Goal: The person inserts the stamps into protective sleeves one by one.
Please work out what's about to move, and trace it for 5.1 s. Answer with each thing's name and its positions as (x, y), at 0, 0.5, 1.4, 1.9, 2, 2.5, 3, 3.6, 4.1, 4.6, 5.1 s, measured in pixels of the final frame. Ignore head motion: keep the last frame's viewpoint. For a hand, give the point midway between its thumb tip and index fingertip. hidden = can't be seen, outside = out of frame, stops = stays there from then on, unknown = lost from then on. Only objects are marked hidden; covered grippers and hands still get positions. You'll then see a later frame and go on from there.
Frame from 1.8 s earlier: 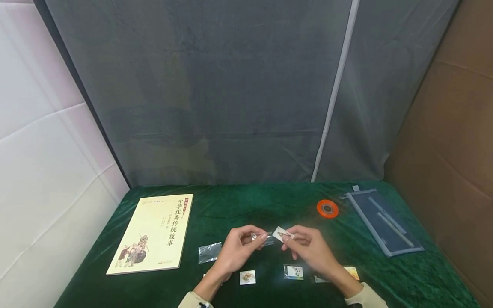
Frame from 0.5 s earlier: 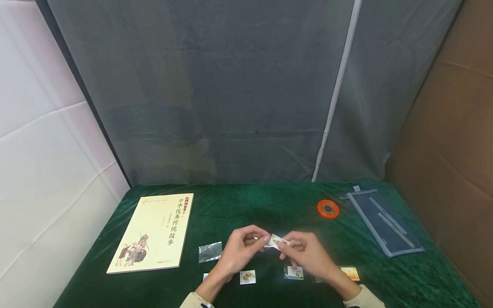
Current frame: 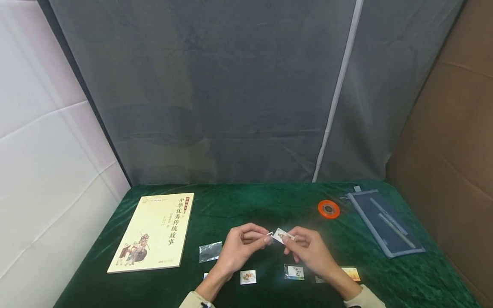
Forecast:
white stamp with tall figure: (283, 237) (281, 241) (276, 243) (271, 243) (271, 243) (270, 244) (272, 249) (270, 264) (272, 272) stops
clear plastic stamp sleeve: (263, 239) (263, 241) (267, 242) (267, 242) (267, 242) (268, 244) (272, 249) (269, 264) (271, 272) stops
left hand: (259, 235) (259, 236) (260, 238) (261, 238) (262, 238) (263, 240) (266, 244) (257, 258) (258, 265) (257, 262) (237, 240)
right hand: (272, 239) (271, 244) (270, 241) (269, 243) (269, 244) (268, 247) (269, 243) (263, 254) (261, 266) (261, 267) (244, 269)

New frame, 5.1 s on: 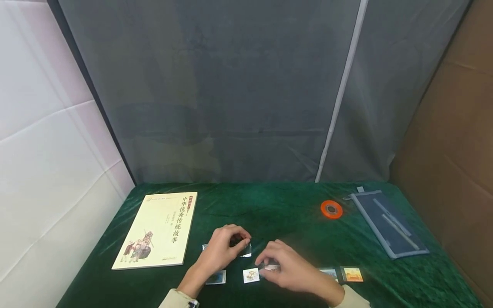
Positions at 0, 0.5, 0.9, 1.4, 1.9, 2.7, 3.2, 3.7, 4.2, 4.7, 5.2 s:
white stamp with orange-brown picture: (251, 275) (251, 276) (251, 271) (269, 247) (282, 233) (283, 234) (281, 236) (280, 239) (279, 242) (279, 244) (276, 240)
clear plastic stamp sleeve: (243, 250) (243, 250) (243, 250) (252, 241) (263, 237) (265, 234) (266, 234) (266, 237) stops
left hand: (240, 239) (235, 243) (235, 249) (247, 238) (257, 234) (258, 233) (260, 234) stops
right hand: (247, 268) (240, 274) (242, 267) (259, 245) (272, 232) (273, 233) (271, 235) (269, 238) (267, 241) (267, 243) (269, 239)

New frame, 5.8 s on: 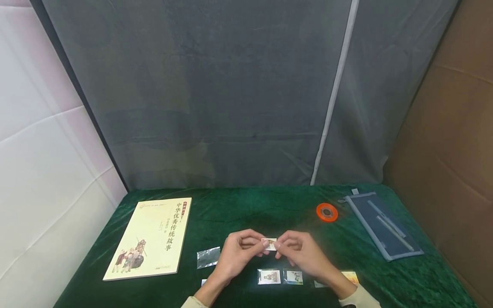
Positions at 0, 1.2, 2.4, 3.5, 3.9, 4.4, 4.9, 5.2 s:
white stamp with orange-brown picture: (270, 244) (263, 250) (239, 277) hidden hidden (240, 276) stops
clear plastic stamp sleeve: (266, 244) (263, 250) (239, 277) hidden hidden (239, 276) stops
blue stamp with green picture: (215, 287) (215, 287) (215, 287) (215, 287) (211, 286) (214, 277) (261, 238) (280, 231)
clear plastic stamp sleeve: (208, 258) (208, 258) hidden (210, 257) (209, 259) (210, 261) (240, 233) (262, 236)
left hand: (257, 241) (255, 246) (227, 269) (205, 248) (204, 252) (204, 251) (234, 230) (253, 227)
right hand: (265, 245) (256, 245) (234, 271) (205, 280) (206, 283) (211, 274) (254, 240) (267, 230)

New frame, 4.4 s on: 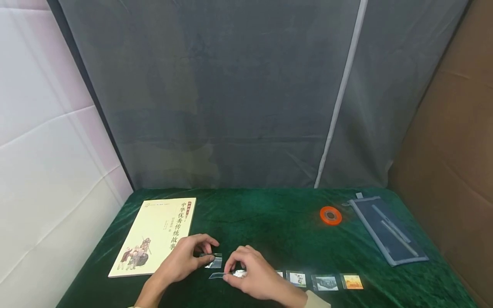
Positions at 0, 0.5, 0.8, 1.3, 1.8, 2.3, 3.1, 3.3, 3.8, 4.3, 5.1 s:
blue stamp with green picture: (218, 275) (264, 239) (283, 232) (288, 229) (287, 231) (286, 233) stops
clear plastic stamp sleeve: (213, 261) (244, 233) (266, 237) (267, 236) (268, 237) (269, 237) (267, 233) stops
left hand: (207, 250) (237, 231) (257, 228) (258, 231) (259, 231) (260, 233) (258, 230) stops
right hand: (214, 274) (257, 241) (270, 231) (276, 230) (276, 232) (275, 234) (276, 236) stops

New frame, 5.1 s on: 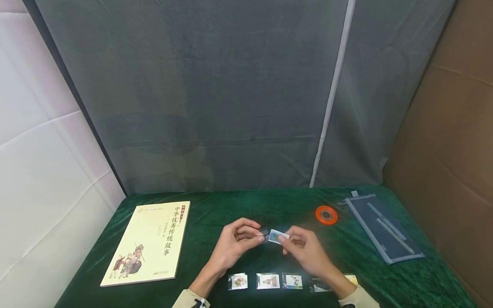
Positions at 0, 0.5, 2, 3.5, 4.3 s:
blue stamp with green picture: (279, 237) (279, 237) (278, 239) (267, 242) (265, 243)

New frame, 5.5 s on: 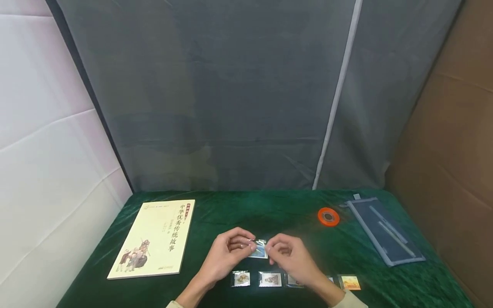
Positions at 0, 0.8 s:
blue stamp with green picture: (258, 250) (217, 275)
clear plastic stamp sleeve: (258, 249) (217, 275)
left hand: (245, 241) (207, 264)
right hand: (255, 248) (208, 266)

